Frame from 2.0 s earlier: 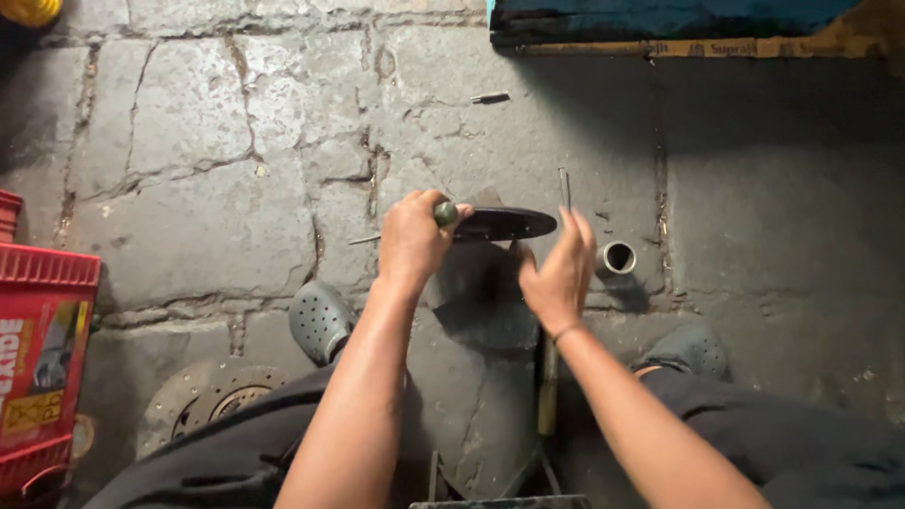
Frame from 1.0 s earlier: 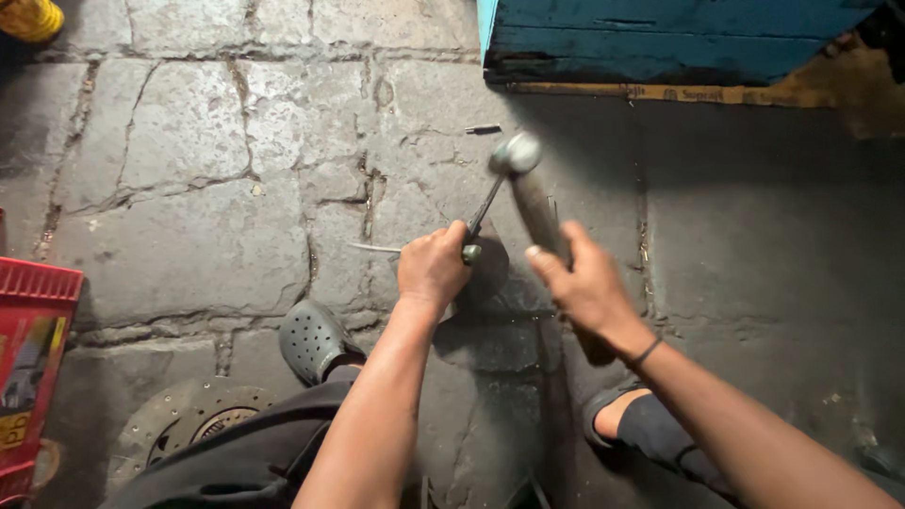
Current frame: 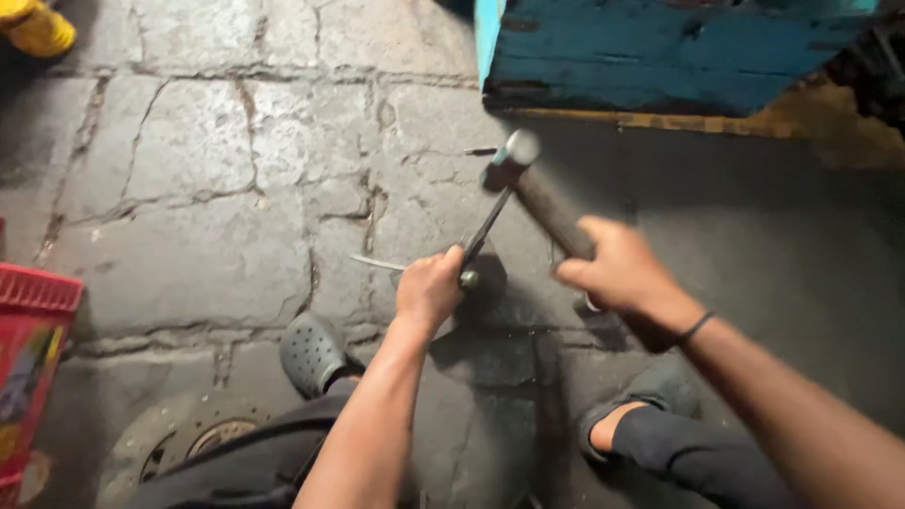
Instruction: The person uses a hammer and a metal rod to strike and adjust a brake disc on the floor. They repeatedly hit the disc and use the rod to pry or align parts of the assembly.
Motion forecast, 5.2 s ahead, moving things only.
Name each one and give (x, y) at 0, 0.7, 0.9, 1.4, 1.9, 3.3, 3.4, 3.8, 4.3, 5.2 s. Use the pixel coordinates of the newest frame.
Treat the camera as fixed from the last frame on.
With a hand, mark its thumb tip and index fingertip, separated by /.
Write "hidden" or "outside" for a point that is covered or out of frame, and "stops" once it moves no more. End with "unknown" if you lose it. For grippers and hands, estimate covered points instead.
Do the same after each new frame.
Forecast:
dark round metal disc: (478, 238) (477, 238) (476, 236) (485, 244) (474, 238) (464, 223) (468, 222) (468, 227) (469, 228) (461, 227)
wooden-handled hammer: (568, 233) (767, 199) (777, 103) (620, 156) (597, 191) (576, 215) (614, 169) (545, 242) (829, 50) (572, 212)
green-handled screwdriver: (424, 271) (423, 264) (421, 264) (431, 258) (422, 256) (405, 250) stops
left hand: (453, 260)/(447, 257) (458, 262)/(453, 260) (459, 262)/(450, 262) (464, 268)/(467, 262) (458, 260)/(459, 254) (444, 247)/(439, 243) stops
right hand: (559, 263)/(572, 245) (633, 195)/(660, 164) (568, 243)/(594, 211) (592, 223)/(611, 204) (584, 246)/(599, 232) (562, 249)/(581, 241) (586, 221)/(606, 214) (535, 254)/(556, 244) (694, 94)/(718, 96) (546, 240)/(559, 230)

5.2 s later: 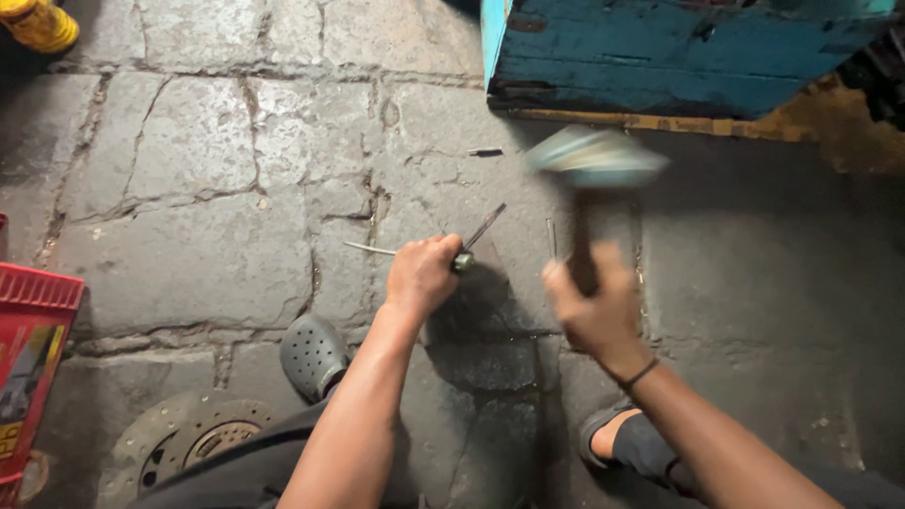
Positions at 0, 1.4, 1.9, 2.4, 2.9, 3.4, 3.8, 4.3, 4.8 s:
dark round metal disc: (471, 238) (490, 233) (480, 232) (468, 235) (458, 242) (463, 256) (458, 289) (474, 276) (476, 285)
wooden-handled hammer: (587, 233) (563, 270) (813, 123) (555, 354) (513, 407) stops
green-handled screwdriver: (417, 254) (431, 245) (425, 252) (414, 258) (412, 271) (415, 270) (418, 282) (407, 276) (406, 282)
left hand: (452, 261)/(453, 254) (459, 264)/(465, 255) (457, 263)/(459, 255) (449, 261)/(446, 253) (451, 267)/(442, 261) (452, 282)/(454, 265) (452, 284)/(439, 270) (455, 294)/(442, 277) (445, 291)/(441, 280)
right hand: (558, 256)/(571, 245) (550, 285)/(566, 263) (649, 177)/(667, 181) (539, 369)/(561, 360) (498, 296)/(511, 271) (476, 268)/(469, 231) (528, 286)/(524, 248) (500, 278)/(501, 251) (502, 269)/(509, 258)

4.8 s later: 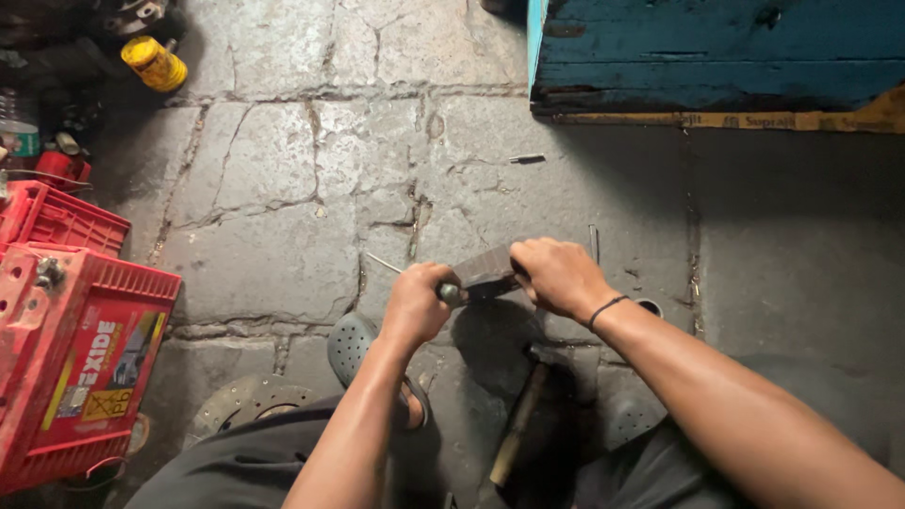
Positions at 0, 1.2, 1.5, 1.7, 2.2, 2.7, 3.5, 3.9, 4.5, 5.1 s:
dark round metal disc: (488, 286) (463, 290) (462, 290) (463, 289) (469, 288) (470, 286) (473, 286) (497, 280) (514, 266) (508, 263)
green-handled screwdriver: (420, 280) (423, 236) (425, 240) (430, 240) (435, 244) (437, 244) (436, 243) (456, 236) (462, 246) (466, 257)
left hand: (458, 291)/(455, 279) (441, 184)/(434, 228) (452, 191)/(440, 234) (459, 192)/(445, 235) (469, 201)/(444, 243) (471, 202)/(449, 239) (471, 204)/(452, 238) (495, 206)/(473, 235) (496, 217)/(484, 244) (504, 230)/(491, 258)
right hand: (515, 271)/(522, 259) (519, 275)/(513, 263) (519, 274)/(513, 263) (518, 273)/(513, 262) (513, 269)/(512, 261) (512, 268)/(511, 260) (513, 268)/(510, 261) (505, 269)/(503, 248) (510, 277)/(510, 245) (523, 322)/(554, 299)

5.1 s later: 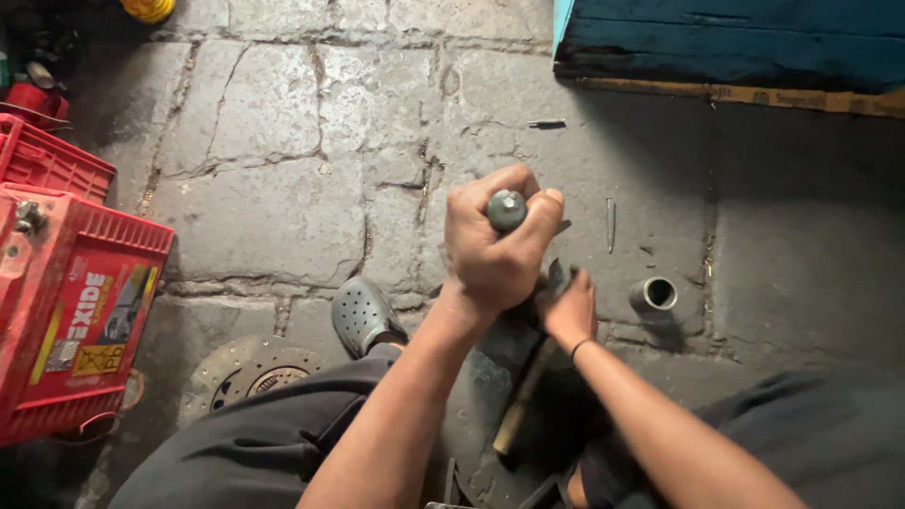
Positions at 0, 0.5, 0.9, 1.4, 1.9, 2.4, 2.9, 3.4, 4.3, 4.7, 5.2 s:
dark round metal disc: (554, 230) (533, 207) (548, 223) (568, 246) (462, 311) (463, 320) (521, 292) (588, 260) (588, 252) (582, 258) (574, 264)
wooden-handled hammer: (527, 382) (542, 377) (565, 357) hidden hidden hidden hidden hidden hidden hidden (715, 386)
green-handled screwdriver: (505, 222) (504, 241) (494, 236) (520, 224) (527, 237) (536, 248) (529, 250) (532, 253) (545, 221) (544, 210) (538, 217)
left hand: (553, 191)/(534, 224) (544, 202)/(519, 236) (538, 198)/(513, 231) (562, 188)/(533, 220) (590, 195)/(575, 200) (596, 195)/(587, 190) (592, 192)/(574, 209) (597, 197)/(587, 204) (598, 195)/(578, 213) (590, 191)/(569, 223) (576, 196)/(552, 221)
right hand: (538, 292)/(573, 269) (531, 351)/(544, 363) (557, 310)/(556, 319) (700, 248)/(722, 206) (711, 322)/(740, 231) (698, 322)/(734, 242) (677, 327)/(714, 257) (674, 330)/(713, 254) (678, 308)/(727, 225) (708, 295)/(758, 199) (621, 262)/(654, 243)

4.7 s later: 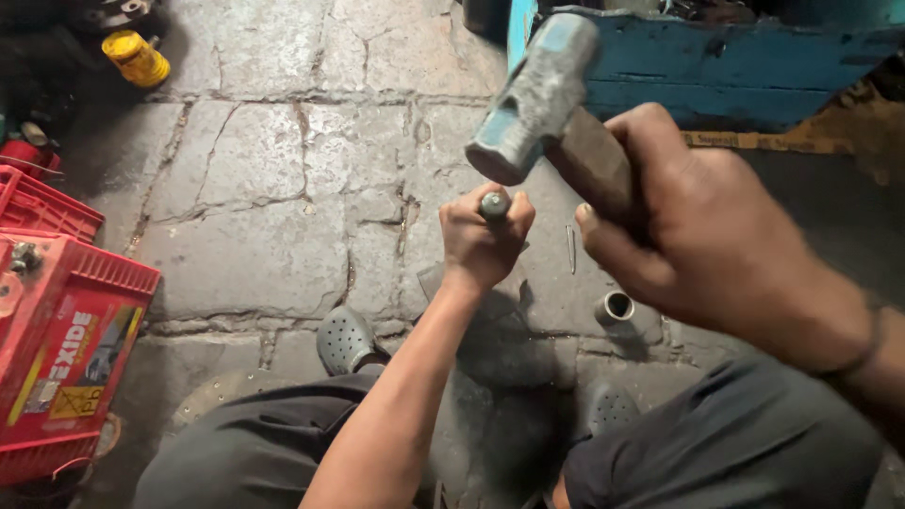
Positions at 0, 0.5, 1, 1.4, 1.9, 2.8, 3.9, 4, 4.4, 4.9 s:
dark round metal disc: (522, 249) (517, 255) (508, 273) (482, 270) (471, 303) (474, 305) (479, 307) (476, 307) (469, 297) (484, 290)
wooden-handled hammer: (601, 170) (576, 259) (523, 390) stops
green-handled screwdriver: (492, 215) (488, 221) (496, 213) (538, 217) (524, 274) (511, 247) (513, 248) (511, 247) (520, 252) (525, 233)
left hand: (523, 200)/(510, 225) (514, 204)/(499, 224) (526, 192)/(506, 215) (444, 219)/(415, 235) (462, 294)/(471, 295) (461, 294)/(468, 300) (461, 296)/(471, 302) (459, 295)/(470, 302) (477, 290)/(484, 295) (483, 283)/(494, 289)
right hand: (585, 233)/(604, 174) (555, 263)/(578, 249) (514, 294)/(535, 265) (512, 214)/(499, 207) (526, 263)/(520, 272) (524, 195)/(533, 232) (525, 181)/(536, 214) (528, 183)/(537, 214) (542, 199)/(545, 237) (542, 161)/(554, 194)

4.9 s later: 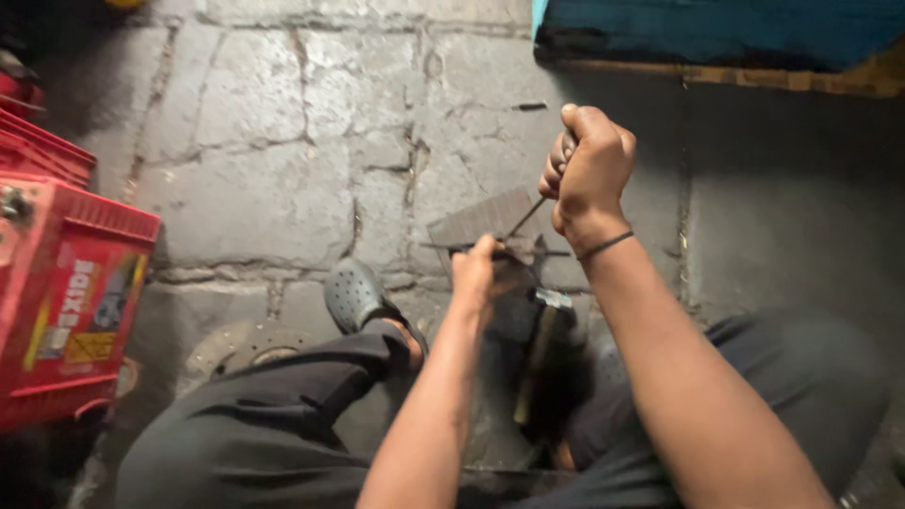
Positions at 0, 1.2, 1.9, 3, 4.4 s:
green-handled screwdriver: (546, 197) (562, 192) (586, 205) (550, 195) (535, 236)
left hand: (494, 243)/(505, 249) (493, 245)/(501, 249) (517, 275)/(493, 249) (481, 245)/(480, 252) (523, 266)/(504, 250)
right hand: (572, 108)/(584, 150) (603, 105)/(614, 146) (641, 127)/(636, 172) (578, 132)/(594, 168) (525, 229)/(540, 221)

